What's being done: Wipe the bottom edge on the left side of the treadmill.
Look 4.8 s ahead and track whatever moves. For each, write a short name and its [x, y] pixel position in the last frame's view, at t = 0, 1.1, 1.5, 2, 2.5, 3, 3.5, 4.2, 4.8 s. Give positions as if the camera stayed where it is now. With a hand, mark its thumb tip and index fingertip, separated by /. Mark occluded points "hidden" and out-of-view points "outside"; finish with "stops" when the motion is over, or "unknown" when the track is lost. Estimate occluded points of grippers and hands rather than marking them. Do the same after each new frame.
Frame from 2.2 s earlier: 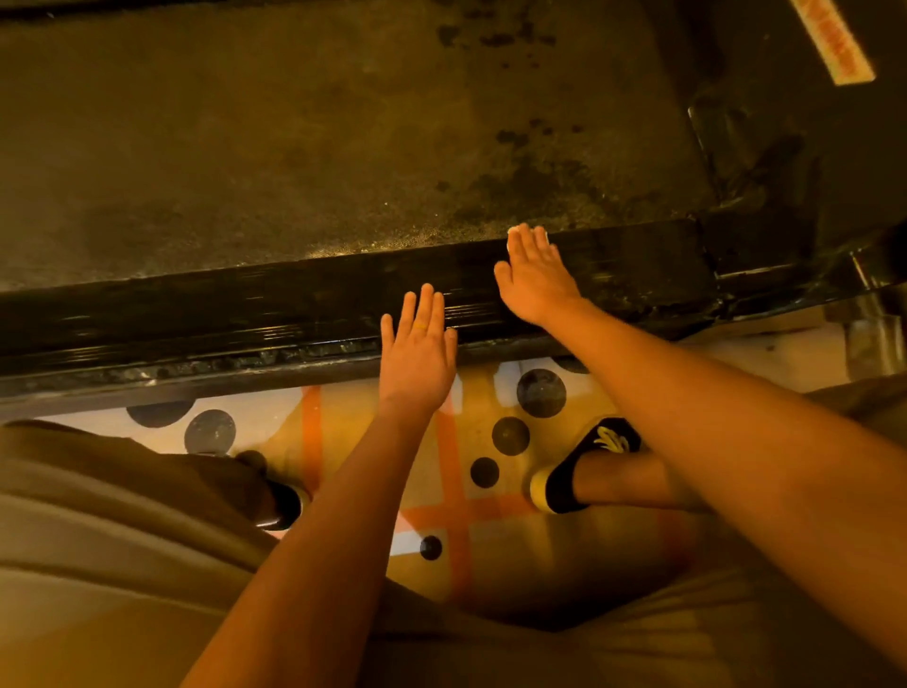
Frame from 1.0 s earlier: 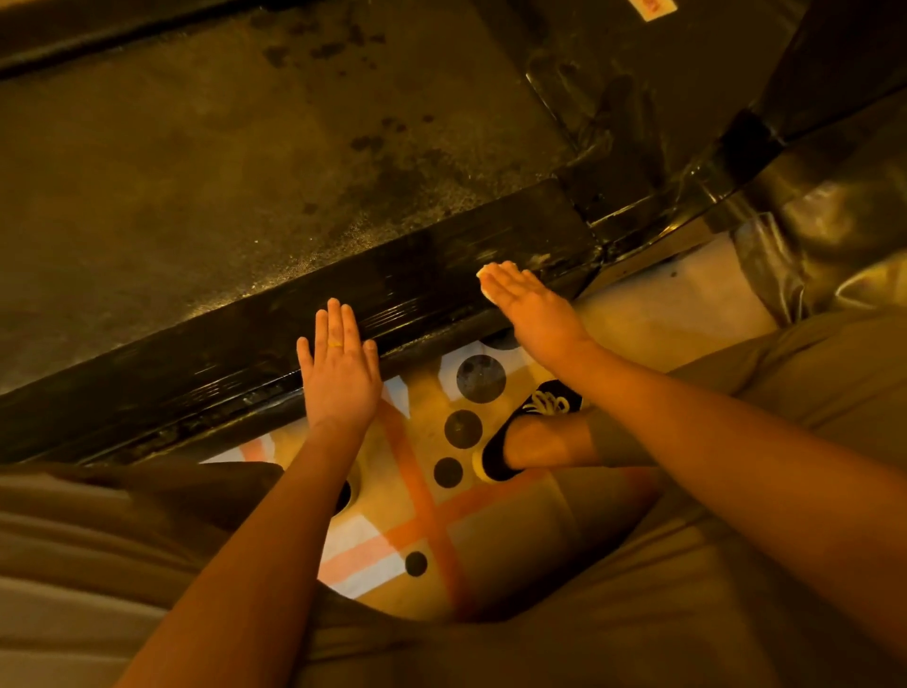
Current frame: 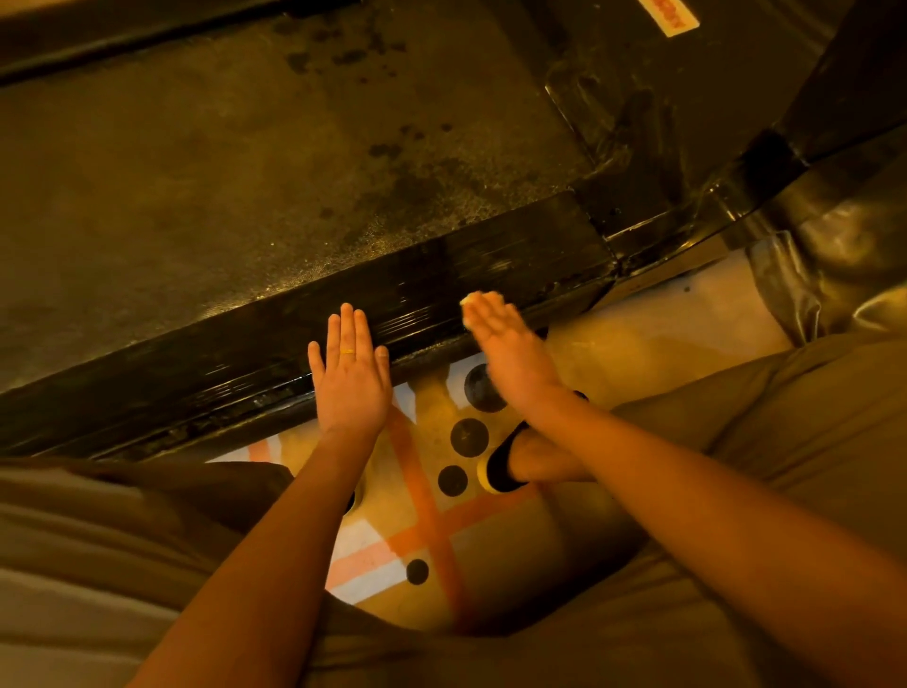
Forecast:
small white cleaning wipe: [473, 301] [539, 255] [482, 265] [552, 247] [447, 268] [482, 262] [515, 260] [477, 249] [548, 238]
right hand: [501, 342]/[470, 290] [522, 292]/[538, 250] [472, 310]/[482, 267] [526, 281]/[552, 248] [438, 305]/[447, 267] [476, 296]/[482, 258] [497, 297]/[514, 259] [465, 285]/[478, 247] [529, 271]/[549, 240]

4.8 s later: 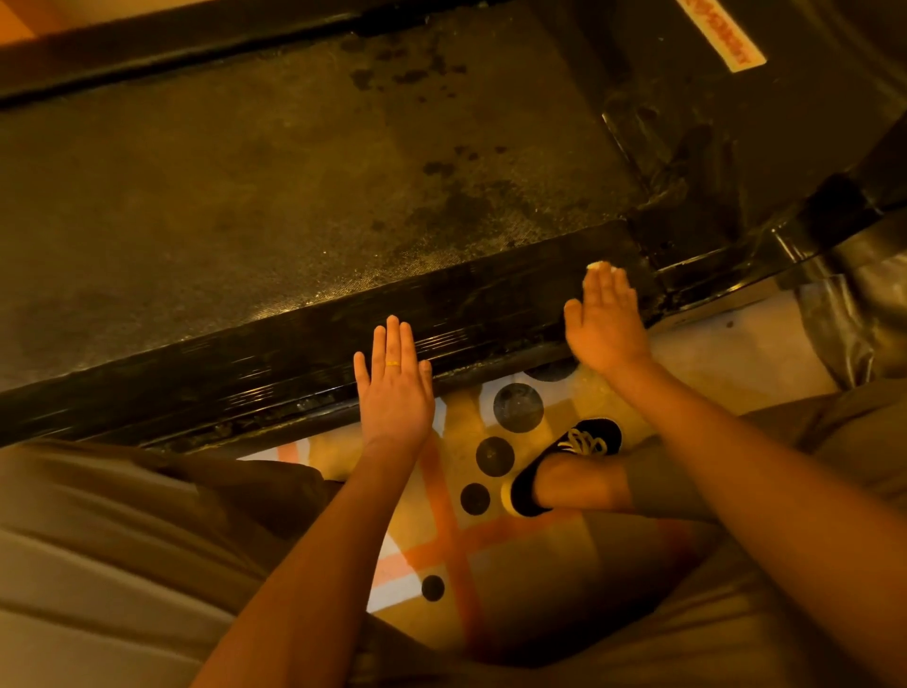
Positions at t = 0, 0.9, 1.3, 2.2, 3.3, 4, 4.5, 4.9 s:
small white cleaning wipe: [598, 267] [492, 263] [601, 236] [625, 239] [615, 96] [630, 86] [688, 137] [674, 82]
left hand: [421, 360]/[398, 324] [459, 329]/[434, 301] [463, 326]/[440, 294] [507, 297]/[497, 264] [504, 307]/[492, 274] stops
right hand: [576, 299]/[597, 269] [486, 306]/[490, 266] [583, 267]/[604, 237] [640, 249]/[634, 237] [599, 138]/[603, 107] [613, 121]/[617, 89] [667, 171]/[676, 136] [650, 112]/[668, 80]

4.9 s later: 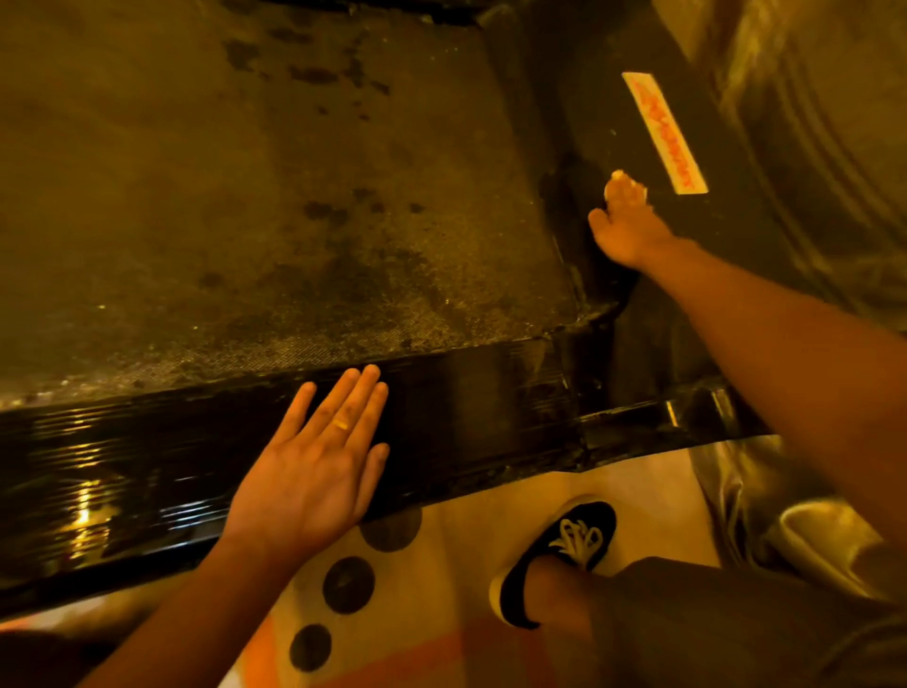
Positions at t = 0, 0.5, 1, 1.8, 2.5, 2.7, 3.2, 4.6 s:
small white cleaning wipe: [624, 187] [645, 277] [583, 267] [665, 317] [586, 312] [558, 327] [634, 408] [562, 450]
left hand: [380, 445]/[374, 386] [380, 447]/[372, 388] [381, 447]/[374, 387] [382, 447]/[375, 386] [381, 445]/[374, 384] [382, 446]/[374, 384] [381, 445]/[376, 386] [189, 571]/[168, 493]
right hand: [594, 213]/[616, 182] [612, 301]/[633, 269] [575, 301]/[566, 269] [632, 337]/[657, 309] [588, 320]/[568, 317] [572, 334]/[550, 322] [597, 443]/[617, 406] [509, 493]/[565, 442]

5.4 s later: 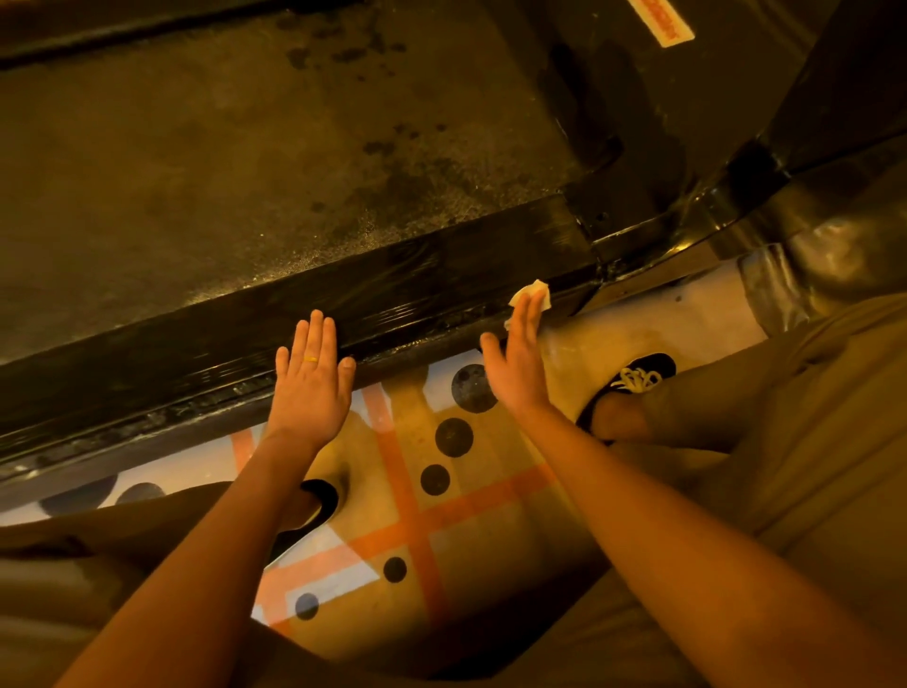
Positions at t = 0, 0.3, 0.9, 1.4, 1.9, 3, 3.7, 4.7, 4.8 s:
small white cleaning wipe: [530, 298] [581, 272] [526, 297] [480, 304] [467, 310] [363, 346] [297, 369] [189, 405] [173, 413]
left hand: [345, 358]/[325, 319] [345, 359]/[324, 320] [345, 357]/[325, 319] [345, 358]/[325, 319] [345, 357]/[325, 318] [397, 365]/[358, 346] [350, 326]/[306, 355] [222, 380]/[203, 392] [209, 384]/[185, 397]
right hand: [492, 327]/[534, 287] [539, 291]/[580, 266] [571, 333]/[524, 295] [541, 322]/[480, 308] [522, 336]/[465, 314] [421, 336]/[383, 299] [432, 340]/[395, 299] [288, 355]/[264, 328] [284, 353]/[262, 327]

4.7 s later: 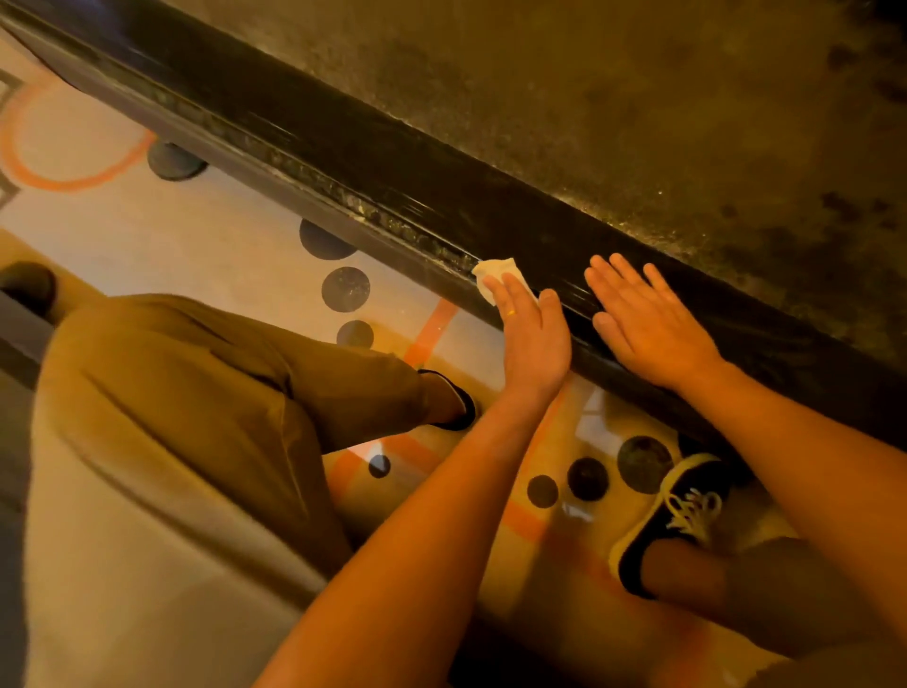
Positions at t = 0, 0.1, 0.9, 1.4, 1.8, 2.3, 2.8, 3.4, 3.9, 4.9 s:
small white cleaning wipe: [500, 279] [486, 274] [446, 250] [421, 230] [370, 205] [349, 196] [313, 175] [308, 176] [295, 168] [205, 117]
left hand: [549, 289]/[510, 277] [537, 283]/[498, 268] [505, 255]/[462, 238] [448, 249]/[420, 220] [416, 201]/[362, 196] [393, 193]/[342, 187] [353, 179]/[304, 171] [343, 186]/[299, 162] [335, 166]/[281, 159] [231, 103]/[196, 109]
right hand: [600, 315]/[595, 272] [599, 311]/[594, 270] [584, 293]/[580, 254] [482, 209]/[483, 176] [486, 209]/[485, 175] [485, 209]/[483, 174] [469, 212]/[479, 174] [337, 159]/[316, 131] [330, 154]/[316, 130] [339, 157]/[321, 132]

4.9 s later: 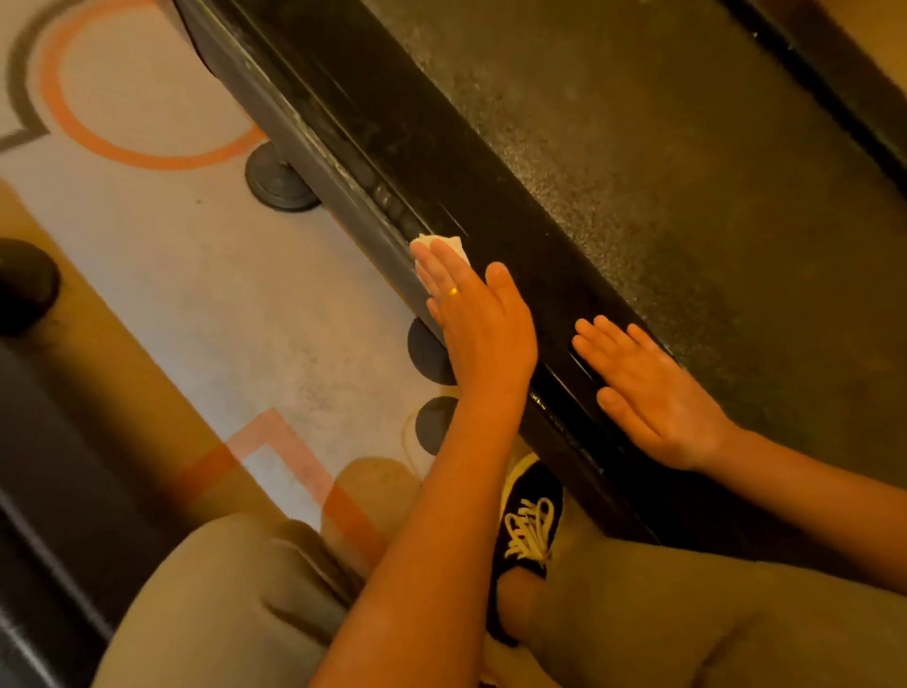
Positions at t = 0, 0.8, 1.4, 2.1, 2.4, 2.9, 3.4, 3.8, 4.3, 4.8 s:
small white cleaning wipe: [441, 258] [427, 243] [378, 187] [326, 123] [310, 102] [298, 92] [237, 17] [228, 35] outside outside
left hand: [489, 262]/[428, 240] [476, 267]/[421, 222] [423, 192]/[366, 164] [378, 131]/[320, 109] [364, 126]/[304, 94] [353, 111]/[289, 68] [296, 19]/outside [283, 50]/[217, 14] outside outside
right hand: [601, 387]/[579, 336] [519, 258]/[505, 198] [426, 174]/[411, 134] [428, 170]/[415, 133] [429, 172]/[415, 133] [422, 167]/[412, 131] [424, 165]/[412, 130] [416, 155]/[408, 116] [266, 6]/outside outside

